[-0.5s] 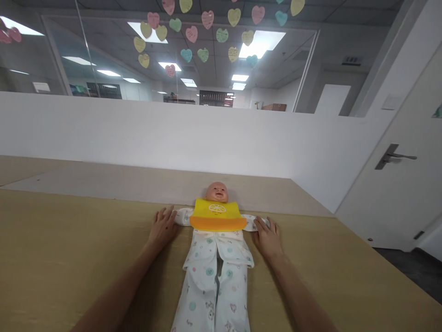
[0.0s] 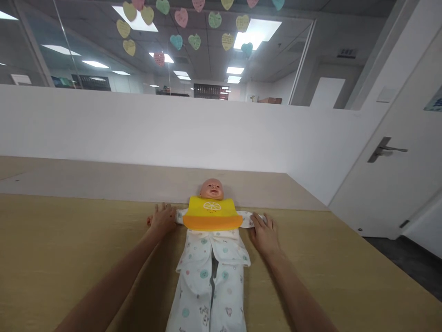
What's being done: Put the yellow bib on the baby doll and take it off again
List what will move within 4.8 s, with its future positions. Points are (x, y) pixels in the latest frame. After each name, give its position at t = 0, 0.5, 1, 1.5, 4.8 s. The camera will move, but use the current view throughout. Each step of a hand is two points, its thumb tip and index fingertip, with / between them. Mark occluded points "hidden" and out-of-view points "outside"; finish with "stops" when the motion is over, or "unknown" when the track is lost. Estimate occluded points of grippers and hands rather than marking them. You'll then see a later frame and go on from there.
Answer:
left hand: (170, 220)/(173, 213) (173, 251)/(179, 233) (180, 264)/(181, 254) (178, 259)/(186, 257) outside
right hand: (255, 230)/(250, 219) (255, 239)/(250, 225) (240, 268)/(240, 242) (239, 260)/(240, 244) (242, 259)/(240, 251)

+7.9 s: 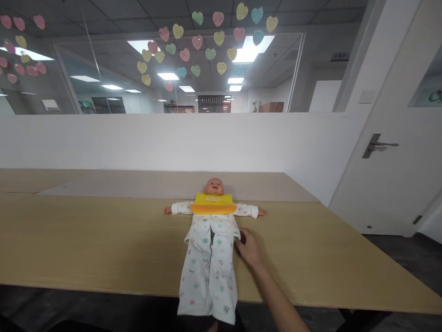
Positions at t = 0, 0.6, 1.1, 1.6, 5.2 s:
yellow bib with orange pocket: (213, 204) (213, 204) (216, 210) (215, 222) (211, 280)
baby doll in white pajamas: (212, 226) (212, 226) (216, 231) (216, 250) (210, 242)
right hand: (241, 242)/(236, 233) (234, 197)/(234, 195) (227, 191)/(225, 192) (230, 200)/(226, 200) (220, 219)/(220, 224)

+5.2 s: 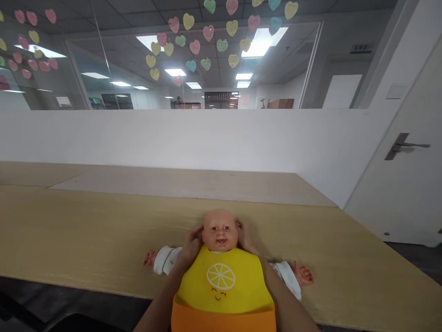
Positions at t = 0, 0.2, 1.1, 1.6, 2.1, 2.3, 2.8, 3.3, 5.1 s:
yellow bib with orange pocket: (222, 288) (221, 288) (222, 286) (223, 287) (225, 288) (225, 286) (222, 286) (223, 284) (325, 252)
left hand: (206, 238)/(212, 229) (205, 237)/(210, 227) (207, 238)/(212, 229) (205, 237)/(212, 230) (203, 233)/(205, 227) (203, 231)/(200, 222) (201, 232)/(200, 223) (201, 236)/(200, 223) (196, 230)/(198, 226)
right hand: (231, 222)/(230, 227) (233, 220)/(233, 226) (237, 226)/(239, 230) (240, 237)/(240, 232) (245, 220)/(247, 228) (249, 219)/(252, 229) (211, 226)/(213, 226) unknown

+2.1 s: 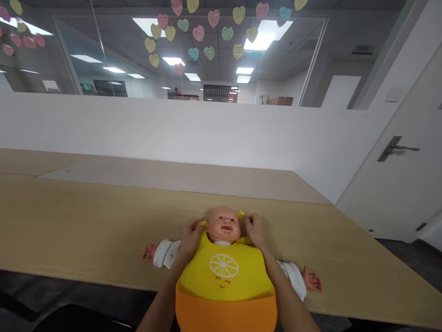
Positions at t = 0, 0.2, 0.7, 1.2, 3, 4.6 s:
yellow bib with orange pocket: (224, 279) (225, 278) (223, 278) (224, 276) (320, 246) (324, 249)
right hand: (245, 215)/(247, 222) (250, 214)/(252, 223) (214, 220)/(215, 220) unknown

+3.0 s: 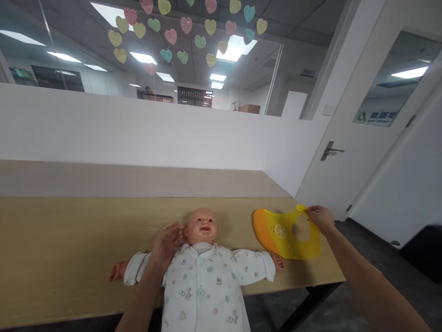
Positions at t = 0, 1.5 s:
right hand: (307, 213)/(308, 212) (334, 253)/(344, 251)

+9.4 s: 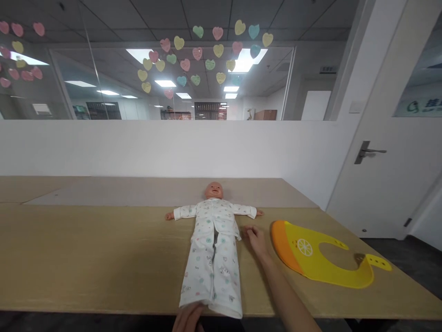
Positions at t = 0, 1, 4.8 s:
yellow bib with orange pocket: (314, 253) (314, 253) (304, 244)
right hand: (248, 230)/(244, 230) (246, 231)/(242, 231) (321, 220)/(317, 214)

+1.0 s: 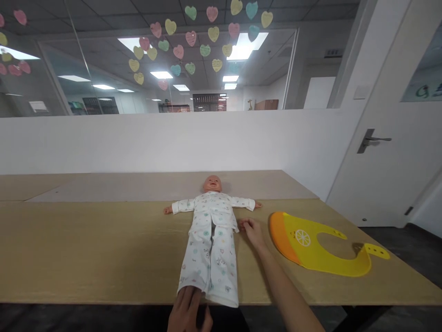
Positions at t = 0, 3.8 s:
yellow bib with orange pocket: (312, 243) (302, 236)
right hand: (244, 223)/(241, 224) (318, 211)/(315, 205)

